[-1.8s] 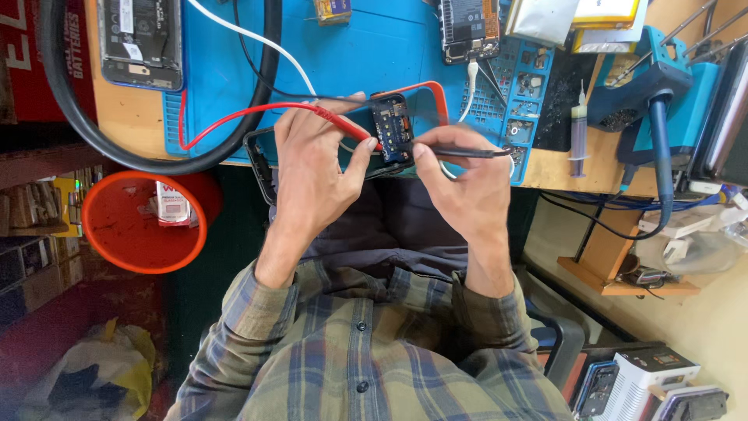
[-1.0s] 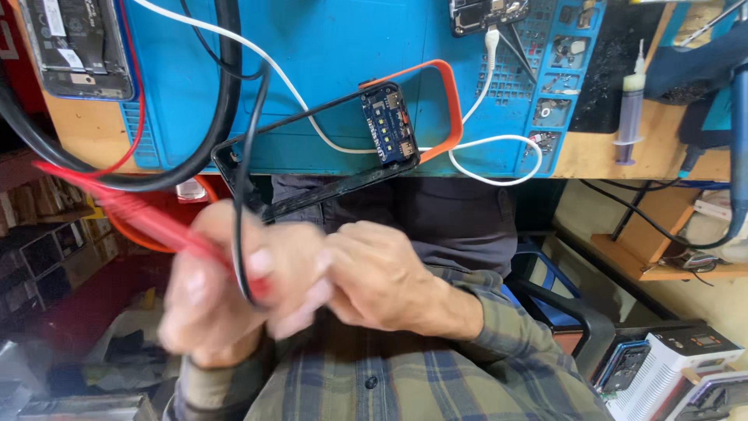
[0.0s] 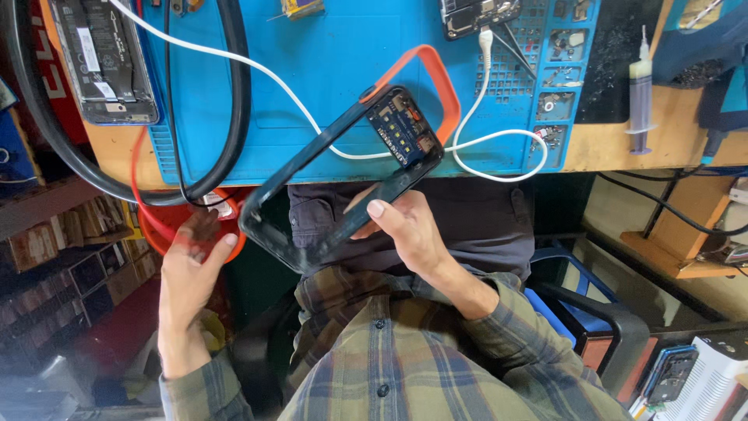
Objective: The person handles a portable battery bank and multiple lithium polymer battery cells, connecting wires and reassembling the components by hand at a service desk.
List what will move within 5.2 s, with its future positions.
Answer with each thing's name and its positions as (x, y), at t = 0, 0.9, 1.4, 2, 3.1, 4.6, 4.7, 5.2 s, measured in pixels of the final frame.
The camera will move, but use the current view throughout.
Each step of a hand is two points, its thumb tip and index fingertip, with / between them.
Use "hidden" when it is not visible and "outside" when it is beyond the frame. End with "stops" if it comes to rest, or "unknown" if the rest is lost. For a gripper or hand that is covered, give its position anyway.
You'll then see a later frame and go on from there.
black power bank frame with orange handle: (345, 175) (421, 267) (447, 351) (483, 255) (505, 295) (400, 233) (394, 229) (378, 226)
red multimeter probe with lead: (161, 228) (152, 213) stops
left hand: (234, 232)/(211, 212) (289, 258)/(359, 225) (356, 284)/(397, 167) (396, 253)/(411, 181) (424, 355)/(411, 302) (409, 294)/(327, 185) (388, 274)/(327, 187) (361, 251)/(326, 196)
right hand: (367, 201)/(346, 226) (470, 230)/(450, 278) (494, 334)/(467, 327) (429, 227)/(399, 265) (468, 263)/(409, 272) (437, 247)/(435, 181) (434, 255)/(438, 176) (406, 239)/(397, 185)

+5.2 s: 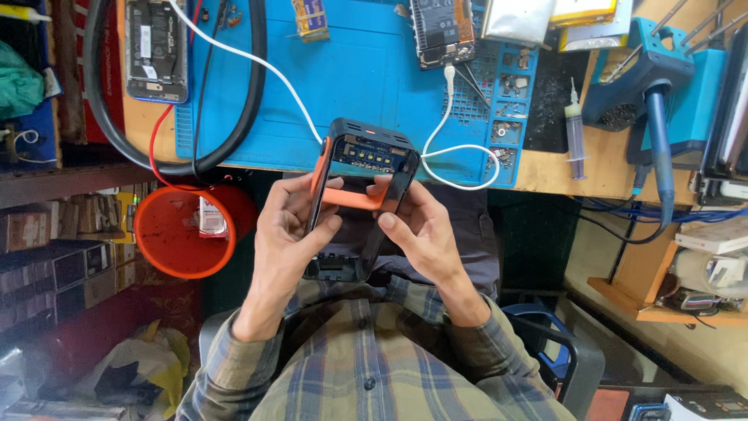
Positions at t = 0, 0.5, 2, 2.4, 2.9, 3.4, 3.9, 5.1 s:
black power bank frame with orange handle: (356, 199) (340, 198) (231, 210) (168, 222) (120, 221) (138, 228) (36, 292) outside
opened phone with exposed board and copper ribbon: (443, 26) (443, 26) (443, 26) (443, 26) (443, 26) outside outside (192, 58)
white charging cable: (313, 129) (313, 129) (348, 188) (347, 194) (326, 194) (326, 194) (270, 221) (150, 260)
left hand: (340, 217)/(318, 172) (325, 216)/(306, 168) (211, 245)/(224, 185) (162, 264)/(147, 194) (135, 266)/(81, 181) (155, 272)/(111, 190) (4, 367)/(65, 215) outside
right hand: (379, 217)/(377, 177) (373, 223)/(371, 176) (300, 244)/(307, 231) (403, 204)/(406, 180) (391, 182)/(392, 155) (404, 37)/outside (431, 22)/outside (209, 66)/(239, 36)

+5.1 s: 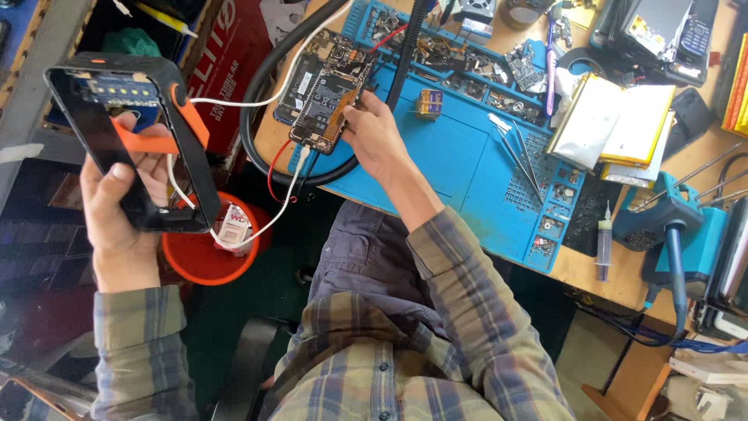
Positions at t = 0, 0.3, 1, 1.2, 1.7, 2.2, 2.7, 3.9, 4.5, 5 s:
black power bank frame with orange handle: (134, 143) (172, 150) (242, 167) (308, 189) (437, 195) (434, 175) stops
white charging cable: (222, 243) (224, 230) (235, 125) stops
silver lithium battery pack with yellow tape: (587, 120) (587, 120) (587, 120) (587, 120) (587, 120) (587, 120) (603, 112) (530, 254) (581, 315) (613, 342)
left hand: (128, 171)/(129, 119) (159, 168)/(159, 127) (221, 169)/(212, 138) (297, 193)/(287, 148) (436, 217)/(427, 153) (422, 221)/(414, 142) (437, 234)/(429, 148) (539, 283)/(535, 214) (564, 325)/(572, 314) unknown
right hand: (347, 109)/(365, 95) (342, 106)/(362, 95) (375, 142)/(379, 121) (392, 200)/(394, 155) (479, 217)/(472, 194) (562, 146)/(583, 140) (568, 116)/(638, 114) (593, 272)/(587, 264) (579, 362)/(592, 369) unknown

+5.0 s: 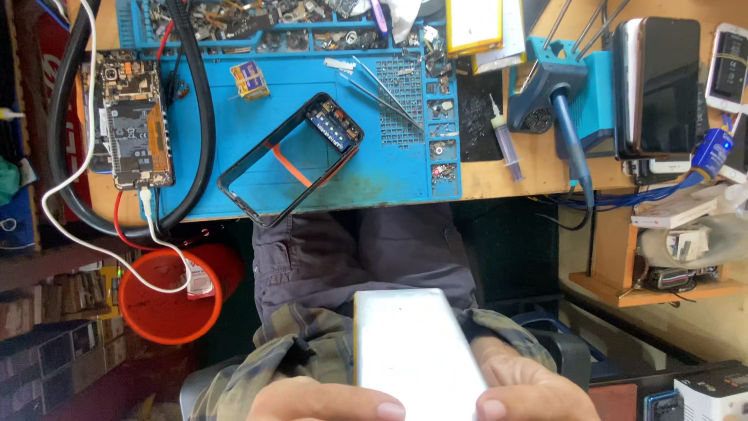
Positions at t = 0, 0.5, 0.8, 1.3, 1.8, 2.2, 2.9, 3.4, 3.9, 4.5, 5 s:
silver lithium battery pack with yellow tape: (414, 307) (406, 374) (405, 200) (394, 184) (389, 180) (393, 181) (386, 183) (386, 184) (399, 185) (387, 179) (385, 175)
blue cable with bare wire ends: hidden hidden hidden hidden hidden hidden hidden outside outside outside (20, 173)

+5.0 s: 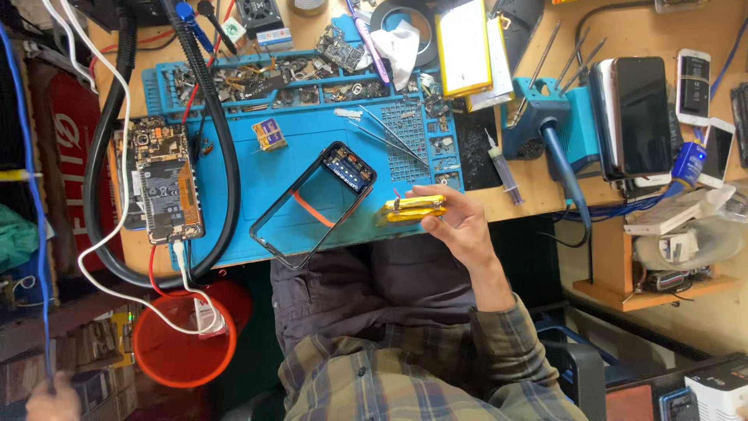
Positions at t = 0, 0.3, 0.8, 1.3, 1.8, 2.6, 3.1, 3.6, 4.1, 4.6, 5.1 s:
silver lithium battery pack with yellow tape: (411, 209) (416, 211) (425, 208) (425, 210) (419, 209) (417, 219) (417, 228) (417, 216) (418, 209) stops
blue cable with bare wire ends: (42, 228) (72, 177) (137, 228) (215, 131) (341, 110) (268, 212) (276, 218) (271, 207) stops
left hand: (59, 361)/(50, 378) (34, 376)/(59, 389) (118, 300)/(158, 260) (257, 78)/(268, 55) (394, 178)/(377, 95) (385, 189)/(381, 180) (414, 179)/(406, 149) (417, 194)/(410, 186) (409, 167)/(405, 159) stops
right hand: (426, 222)/(415, 192) (421, 226)/(422, 180) (416, 214)/(426, 184) (430, 208)/(410, 197) (406, 211)/(404, 201) (414, 214)/(405, 202) (419, 185)/(410, 153) (446, 148)/(437, 144) (423, 142)/(416, 135) stops

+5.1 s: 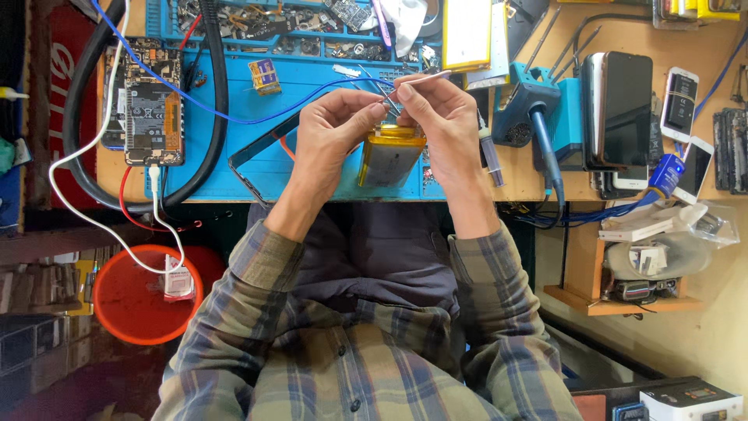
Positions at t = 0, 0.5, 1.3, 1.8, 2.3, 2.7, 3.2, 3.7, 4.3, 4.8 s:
right hand: (402, 89)/(396, 84) (408, 88)/(398, 85) (418, 97)/(416, 91) (421, 96)/(419, 90) (417, 105)/(416, 93) (418, 103)/(415, 92) (416, 101)/(415, 88) (416, 102)/(415, 88) (417, 96)/(412, 80) (417, 83)/(403, 58)

